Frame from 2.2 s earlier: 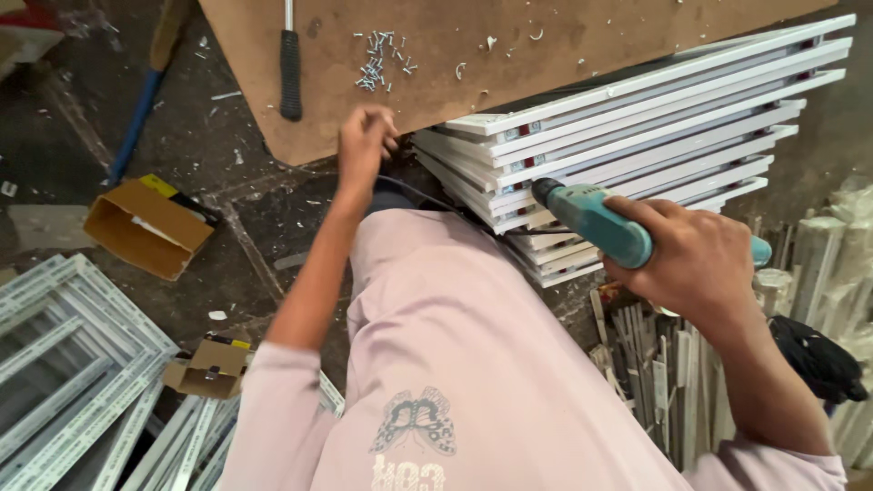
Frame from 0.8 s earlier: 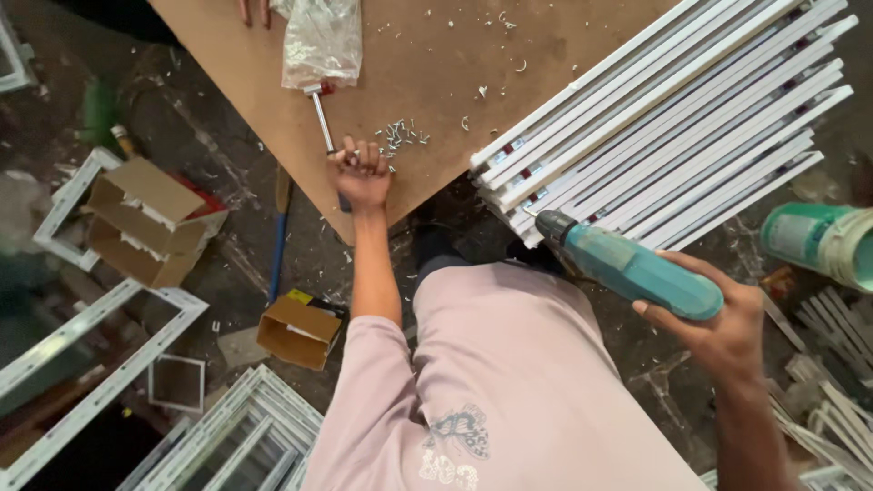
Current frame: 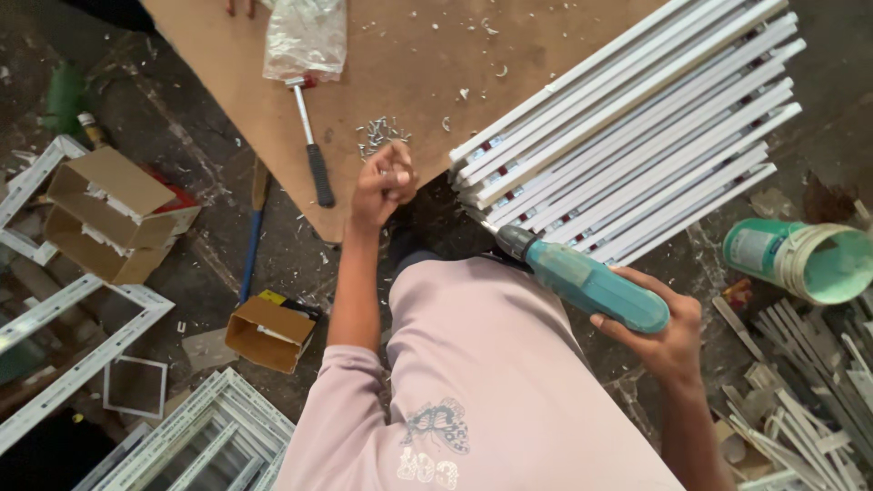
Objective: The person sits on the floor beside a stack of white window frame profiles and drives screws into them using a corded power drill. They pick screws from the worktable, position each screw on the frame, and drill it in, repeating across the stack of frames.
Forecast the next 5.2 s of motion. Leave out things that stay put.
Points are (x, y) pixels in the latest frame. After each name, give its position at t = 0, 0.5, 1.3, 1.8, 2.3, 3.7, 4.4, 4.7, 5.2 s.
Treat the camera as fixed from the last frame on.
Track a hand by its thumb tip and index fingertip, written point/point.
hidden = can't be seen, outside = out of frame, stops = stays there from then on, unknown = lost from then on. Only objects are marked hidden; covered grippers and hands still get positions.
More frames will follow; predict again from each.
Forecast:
teal corded power drill: (589, 282) (587, 293) (588, 305) (601, 299) (611, 276) (559, 247) stops
handful of small silver screws: (393, 175) (458, 235) (468, 250) (473, 236) (505, 229) (461, 242) (463, 241) (465, 239) (475, 221)
left hand: (402, 179)/(401, 166) (469, 234)/(468, 229) (484, 257)/(488, 255) (494, 236)/(499, 238) (515, 232)/(522, 226) (460, 222)/(476, 227) (465, 222)/(478, 226) (467, 229)/(485, 219) (474, 210)/(488, 205)
right hand: (598, 320)/(615, 272) (601, 331)/(614, 281) (602, 340)/(614, 289) (614, 334)/(630, 282) (620, 309)/(632, 260) (575, 280)/(563, 226) (571, 263)/(560, 218) (570, 263)/(560, 213) (572, 264)/(568, 219)

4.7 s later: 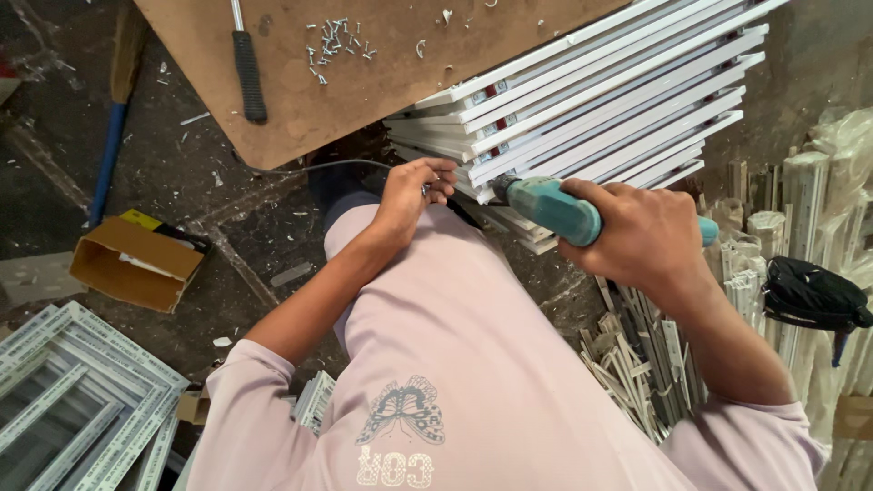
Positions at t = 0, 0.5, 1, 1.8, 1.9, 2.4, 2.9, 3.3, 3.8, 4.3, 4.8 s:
teal corded power drill: (552, 209) (554, 213) (549, 211) (553, 210) (552, 210) (551, 210) (551, 212) (613, 243) (632, 258) (624, 240) (629, 230)
handful of small silver screws: (427, 188) (450, 172) (443, 170) (449, 177) (448, 177) (447, 176) (446, 177) (451, 176) (482, 165) (492, 156) (500, 143)
left hand: (432, 178)/(452, 169) (452, 160)/(466, 156) (441, 168)/(462, 157) (464, 166)/(467, 166) (464, 169)/(469, 171) (445, 172)/(466, 161) (456, 167)/(466, 162) (467, 174)/(466, 172) (493, 154)/(499, 156) (506, 153)/(503, 159) (513, 145)/(509, 146)
right hand: (562, 235)/(562, 183) (564, 237)/(568, 191) (562, 234)/(561, 191) (560, 236)/(566, 191) (559, 235)/(565, 191) (557, 236)/(563, 188) (560, 239)/(554, 184) (617, 278)/(644, 224) (631, 294)/(665, 248) (626, 271)/(659, 224) (629, 261)/(662, 212)

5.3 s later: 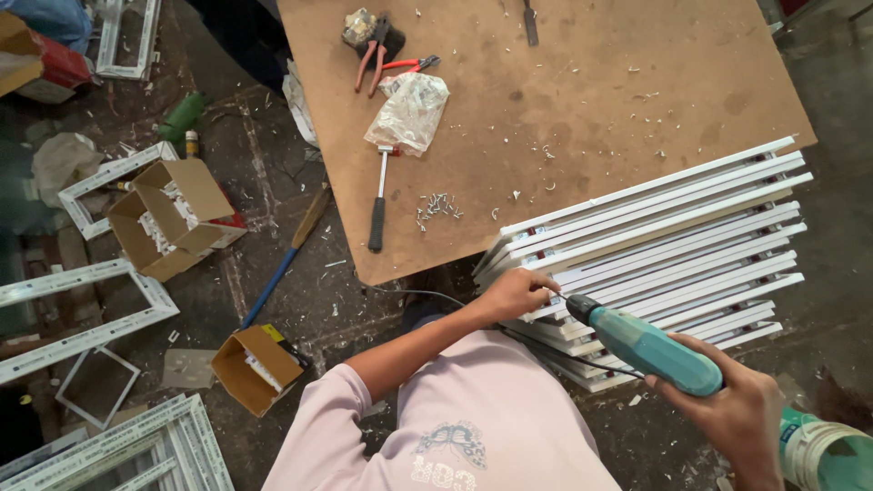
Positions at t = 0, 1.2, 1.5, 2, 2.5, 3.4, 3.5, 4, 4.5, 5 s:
teal corded power drill: (648, 348) (627, 333) (622, 326) (613, 323) (609, 318) (601, 312) (602, 304) (603, 311) stops
left hand: (544, 294)/(557, 291) (546, 313)/(563, 313) (541, 316)/(563, 312) (564, 321)/(577, 296) (588, 340)/(589, 301) (591, 336)/(595, 289) (588, 328)/(594, 285) (423, 205)/(417, 220) (464, 203)/(437, 191) (444, 200)/(436, 198)
right hand: (651, 377)/(676, 332) (637, 361)/(644, 321) (627, 349)/(636, 312) (619, 345)/(625, 303) (603, 341)/(601, 274) (607, 332)/(601, 282) (610, 330)/(608, 281) (614, 333)/(617, 296) (604, 337)/(613, 294) (608, 339)/(616, 300)

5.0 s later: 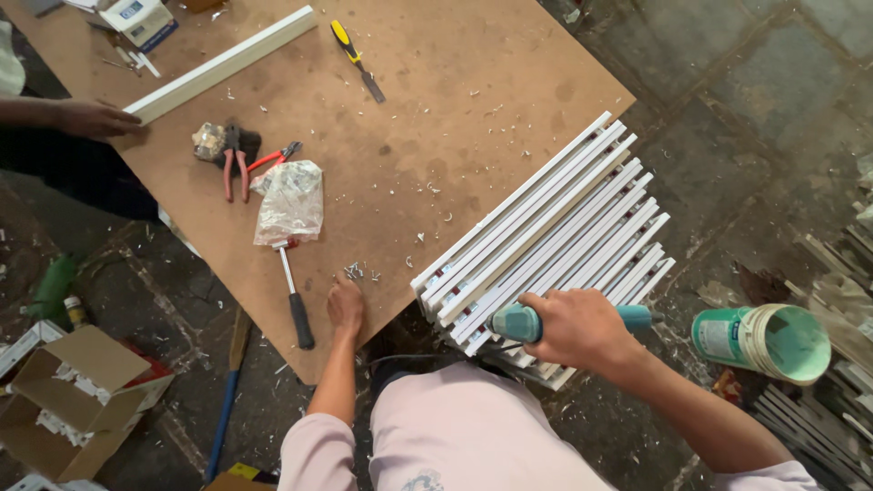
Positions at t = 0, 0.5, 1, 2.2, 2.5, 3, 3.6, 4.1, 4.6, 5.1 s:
teal corded power drill: (517, 322) (516, 324) (517, 305) (510, 301) (505, 296) (504, 296) (535, 305) (571, 345) (580, 333) (585, 361)
handful of small silver screws: hidden hidden hidden (327, 300) (336, 315) (330, 319) (338, 313) (407, 305) (450, 301) (462, 324)
left hand: (350, 269)/(342, 270) (357, 263)/(325, 267) (319, 264)/(309, 253) (317, 269)/(327, 261) (327, 285)/(337, 275) (321, 291)/(329, 280) (340, 292)/(345, 279) (412, 296)/(416, 291) (455, 292)/(461, 291) (470, 314)/(473, 321)
right hand: (530, 342)/(524, 303) (526, 343)/(525, 307) (530, 325)/(521, 277) (522, 308)/(511, 275) (512, 298)/(499, 269) (511, 289)/(497, 263) (559, 312)/(554, 276) (584, 372)/(593, 325) (630, 349)/(604, 314) (603, 392)/(610, 343)

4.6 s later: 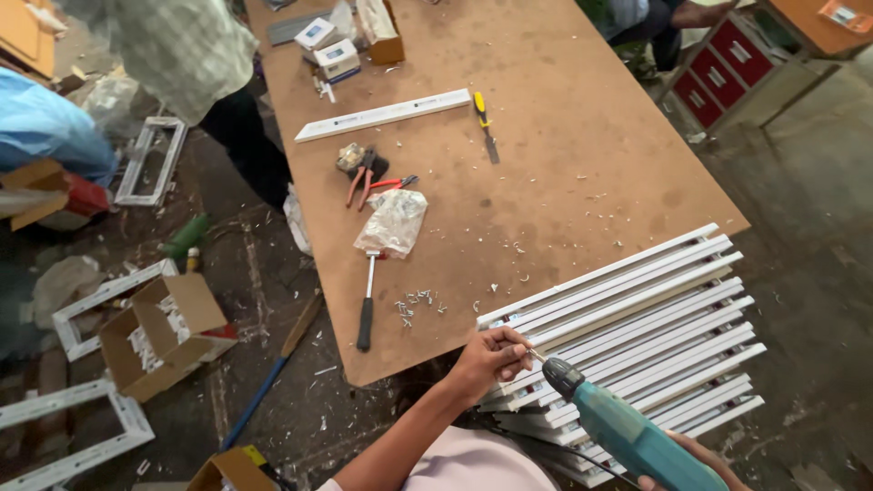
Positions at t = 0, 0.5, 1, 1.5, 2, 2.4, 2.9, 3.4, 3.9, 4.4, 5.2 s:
teal corded power drill: (638, 439) (639, 461) (657, 472) (644, 455) (624, 435) (621, 435) (615, 435) (610, 433) (600, 429) (603, 426) (592, 418)
handful of small silver screws: (514, 352) (518, 380) (543, 388) hidden hidden hidden hidden hidden hidden hidden (465, 306)
left hand: (522, 345)/(528, 347) (529, 373)/(529, 382) (550, 394)/(549, 399) (552, 414)/(562, 417) (563, 406)/(551, 408) (557, 408)/(552, 410) (556, 412)/(555, 411) (555, 412)/(555, 414) (574, 430)/(607, 403) (504, 275)/(503, 282) (466, 302)/(469, 305)
right hand: (693, 477)/(671, 428) outside/(672, 451) outside/(691, 459) (648, 490)/(663, 442) (628, 459)/(636, 416) (625, 460)/(632, 417) (622, 462)/(629, 419) (612, 458)/(625, 418) (597, 456)/(600, 396) (598, 451)/(612, 394) (591, 442)/(602, 392)

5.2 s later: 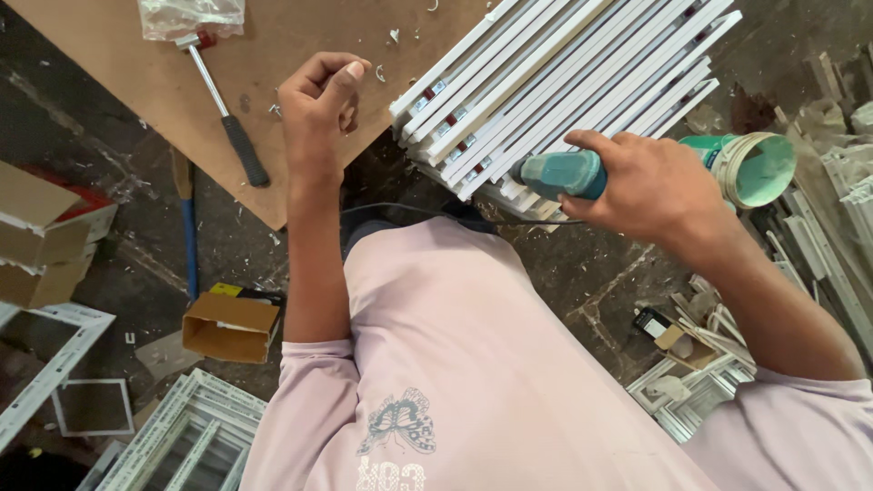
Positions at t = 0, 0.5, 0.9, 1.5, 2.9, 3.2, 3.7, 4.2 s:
teal corded power drill: (562, 173) (558, 171) (555, 174) (569, 164) (645, 220) (639, 215) (618, 208) (670, 205)
handful of small silver screws: (357, 74) (340, 95) (328, 104) (320, 108) (519, 157) (517, 154) (506, 149) (530, 134)
left hand: (357, 67)/(363, 70) (340, 88)/(346, 90) (326, 98)/(333, 101) (320, 114)/(323, 83) (520, 131)/(525, 142) (521, 129)/(524, 138) (514, 124)/(516, 133) (538, 143)/(529, 140)
right hand: (564, 202)/(571, 136) (564, 201)/(565, 133) (562, 203)/(560, 132) (568, 191)/(580, 131) (668, 253)/(675, 211) (661, 253)/(673, 208) (627, 240)/(648, 200) (680, 235)/(704, 187)

